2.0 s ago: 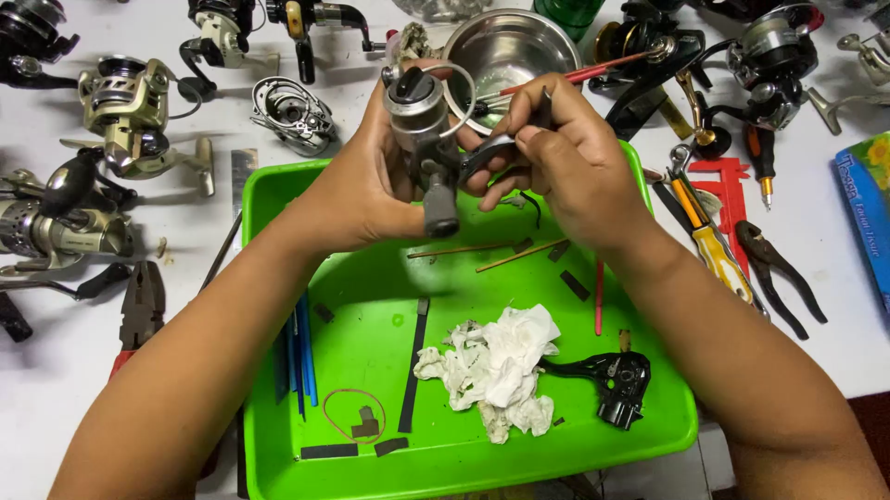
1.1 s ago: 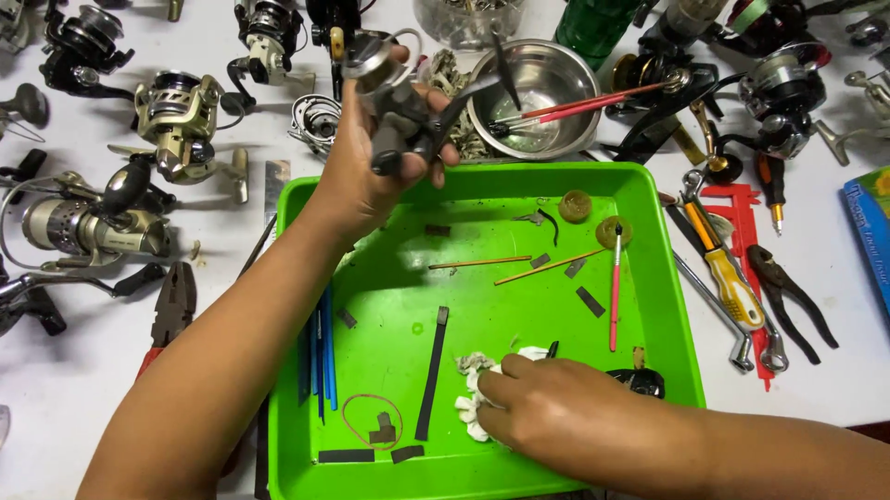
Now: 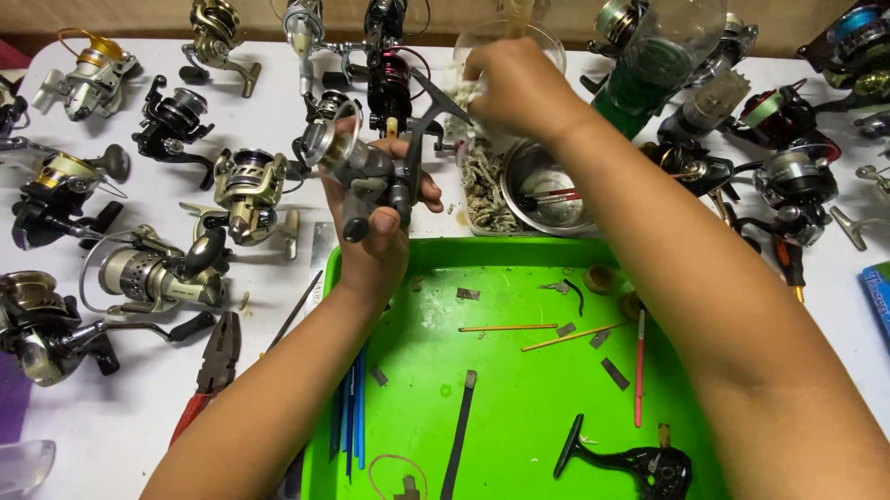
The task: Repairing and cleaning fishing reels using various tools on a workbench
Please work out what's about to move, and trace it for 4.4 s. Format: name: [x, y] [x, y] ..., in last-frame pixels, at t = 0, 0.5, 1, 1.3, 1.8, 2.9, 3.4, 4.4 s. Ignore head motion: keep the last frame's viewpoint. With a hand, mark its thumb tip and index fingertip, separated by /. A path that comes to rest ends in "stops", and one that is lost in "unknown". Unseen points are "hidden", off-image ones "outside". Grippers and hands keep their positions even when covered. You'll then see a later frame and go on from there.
gray and silver spinning reel: [362, 167] [405, 179] [399, 181] [295, 137] [291, 140] [451, 165] [493, 200] [499, 180]
crumpled white tissue wad: [462, 97] [453, 120] [480, 119] stops
left hand: [389, 208]/[351, 129] [432, 244]/[408, 138] [433, 245]/[397, 141] [330, 182]/[295, 92] [324, 197]/[300, 105] [495, 213]/[450, 151] [533, 264]/[487, 143] [489, 195]/[525, 193]
right hand: [484, 102]/[467, 81] [490, 135]/[481, 123] [515, 112]/[503, 109] [393, 280]/[402, 284] [445, 242]/[423, 242] [590, 149]/[571, 106] [572, 203]/[559, 204] [518, 224]/[509, 234]

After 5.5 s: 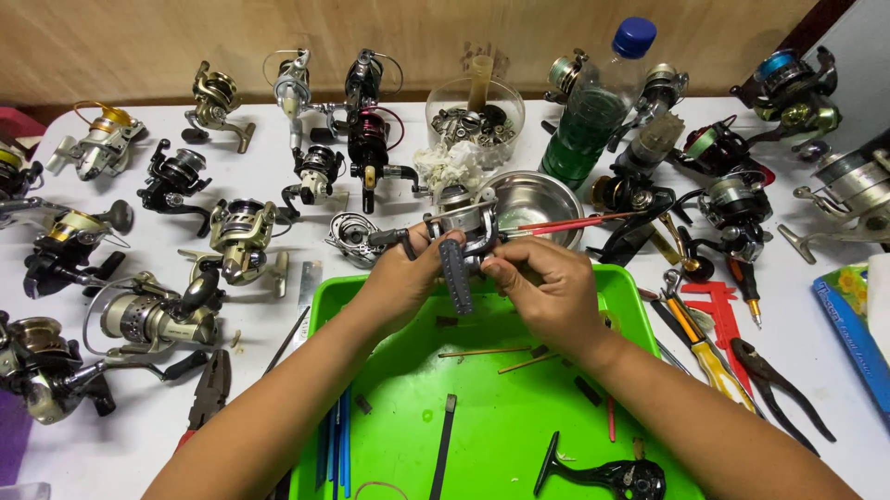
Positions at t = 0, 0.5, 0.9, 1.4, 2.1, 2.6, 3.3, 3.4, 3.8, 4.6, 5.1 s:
gray and silver spinning reel: [463, 229] [460, 232] [458, 231] [469, 229] [481, 236] [444, 223] [456, 241] [456, 241] [447, 222] [441, 227] [446, 230]
left hand: [455, 231]/[458, 242] [456, 239]/[456, 247] [447, 234]/[458, 229] [455, 236]/[474, 235] [482, 247]/[482, 226] [407, 206]/[440, 199] [446, 247]/[459, 226] [449, 241]/[462, 232] [435, 215]/[440, 228] [431, 216]/[443, 230] [437, 217]/[447, 232]
right hand: [488, 255]/[487, 262] [482, 264]/[487, 259] [500, 255]/[492, 265] [505, 252]/[497, 275] [472, 237]/[468, 213] [484, 239]/[491, 273] [488, 269]/[499, 284] [485, 278]/[500, 288] [479, 262]/[482, 251] [482, 265]/[473, 263] [510, 259]/[473, 259]

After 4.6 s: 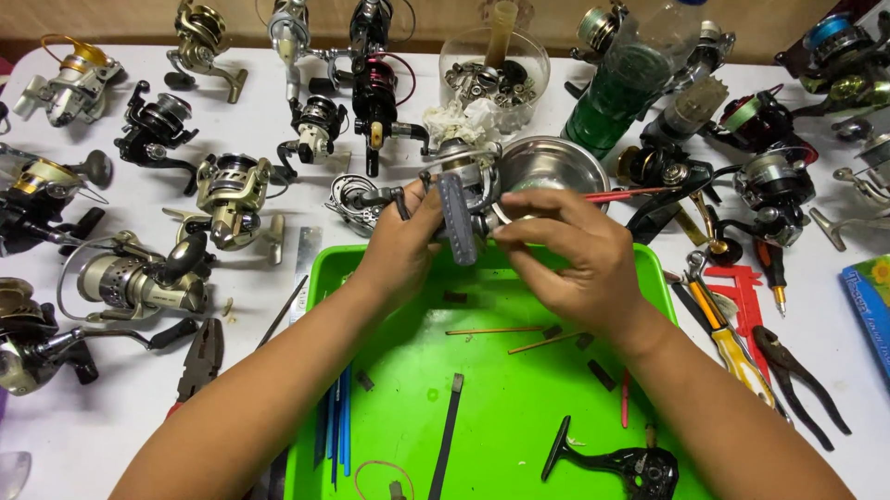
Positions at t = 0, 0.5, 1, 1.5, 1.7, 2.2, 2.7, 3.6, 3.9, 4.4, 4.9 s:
left hand: [450, 181]/[462, 197] [457, 182]/[465, 200] [459, 189]/[469, 205] [459, 186]/[469, 206] [457, 187]/[467, 208] [465, 186]/[475, 202] [471, 195]/[478, 208] [470, 194]/[478, 207] [468, 197]/[476, 208] [467, 196]/[475, 206] [486, 220]/[468, 190]
right hand: [506, 240]/[498, 237] [538, 233]/[498, 233] [543, 230]/[501, 233] [543, 235]/[507, 240] [544, 238]/[507, 257] [514, 232]/[516, 194] [508, 246]/[528, 192] [512, 237]/[526, 215] [508, 232]/[523, 215] [512, 243]/[533, 212] [512, 246]/[540, 215]

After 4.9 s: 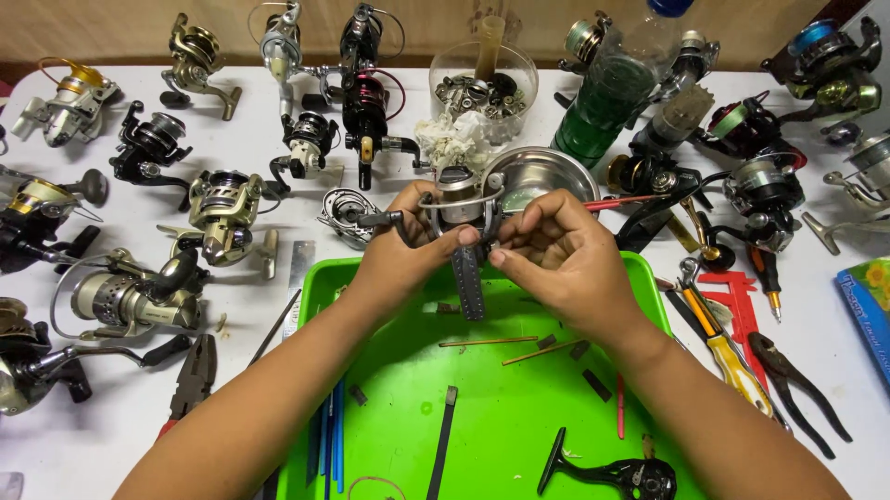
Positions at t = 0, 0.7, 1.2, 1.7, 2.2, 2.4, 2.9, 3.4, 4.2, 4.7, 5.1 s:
left hand: [472, 232]/[455, 202] [465, 223]/[462, 200] [458, 217]/[451, 201] stops
right hand: [499, 256]/[526, 226] [491, 264]/[518, 235] [495, 257]/[519, 227] [494, 258]/[511, 220] [495, 248]/[508, 214] [493, 254]/[512, 213] [495, 248]/[504, 209] [492, 255]/[507, 203] stops

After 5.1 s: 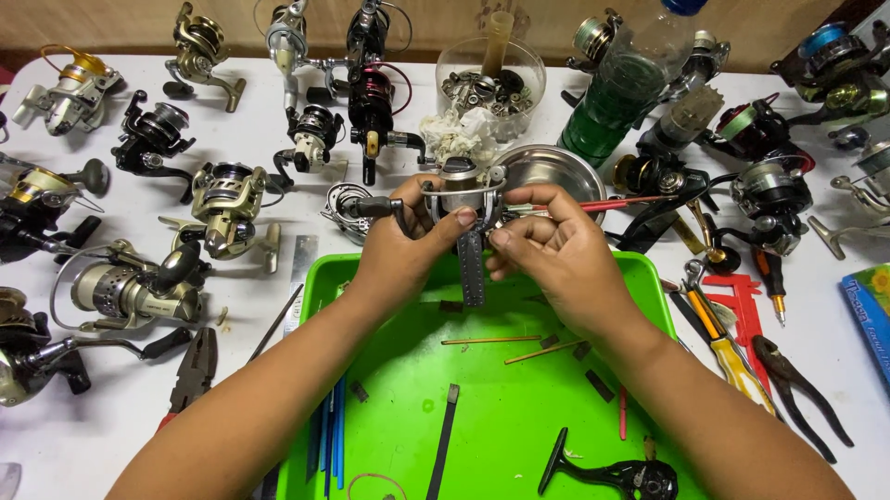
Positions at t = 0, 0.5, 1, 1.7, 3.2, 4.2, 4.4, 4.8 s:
gray and silver spinning reel: [462, 204] [463, 205] [464, 205] [462, 204] [459, 200] [439, 188] [424, 188] [422, 196]
left hand: [469, 210]/[458, 191] [466, 211]/[455, 191] [473, 209]/[461, 190] [465, 212]/[452, 191] [466, 208]/[451, 189] [443, 191]/[439, 183] [420, 192]/[428, 179] [416, 196]/[436, 180]
right hand: [500, 238]/[507, 198] [502, 239]/[511, 197] [498, 242]/[509, 196] [493, 244]/[496, 225] [505, 229]/[509, 211] [525, 228]/[519, 206] [541, 219]/[522, 205] [547, 215]/[524, 204]

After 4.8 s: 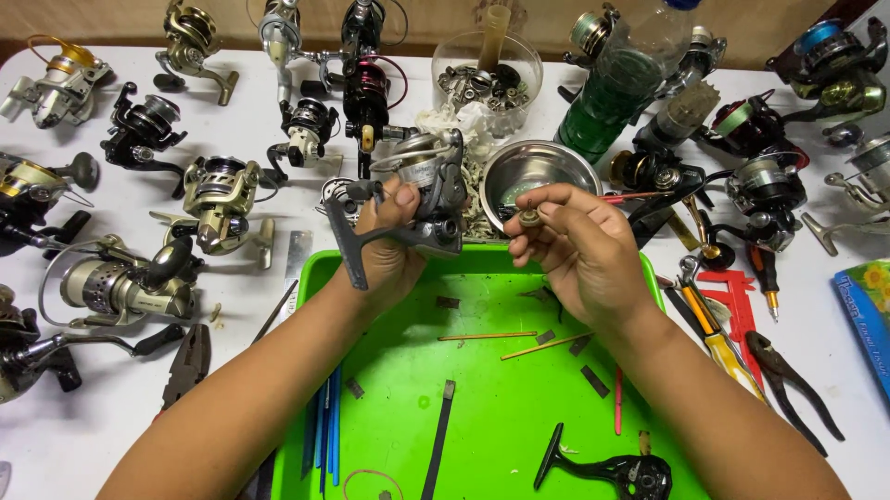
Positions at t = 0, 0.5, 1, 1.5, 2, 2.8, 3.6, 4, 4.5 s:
gray and silver spinning reel: [420, 192] [430, 208] [396, 143] [375, 222] [367, 213] [347, 200] [355, 192] [387, 204] [361, 199]
small round metal reel cap: [530, 217] [512, 220] [520, 237] [482, 361] stops
pair of thin wooden sticks: [535, 347] [535, 347] [535, 347] [535, 347] [535, 347] [529, 344] [556, 205] [535, 200] [539, 203]
left hand: [414, 191]/[434, 175] [405, 216]/[450, 207] [372, 142]/[414, 149] [366, 224]/[370, 232] [355, 217]/[377, 223] [330, 196]/[365, 196] [342, 194]/[371, 191] [386, 214]/[394, 207] [357, 208]/[380, 193]
right hand: [546, 210]/[523, 200] [518, 234]/[521, 211] [516, 262]/[514, 213] [485, 373]/[455, 329] [511, 343]/[496, 317] [562, 345]/[573, 336] [597, 216]/[613, 204] [563, 200]/[555, 196] [474, 311]/[473, 291]

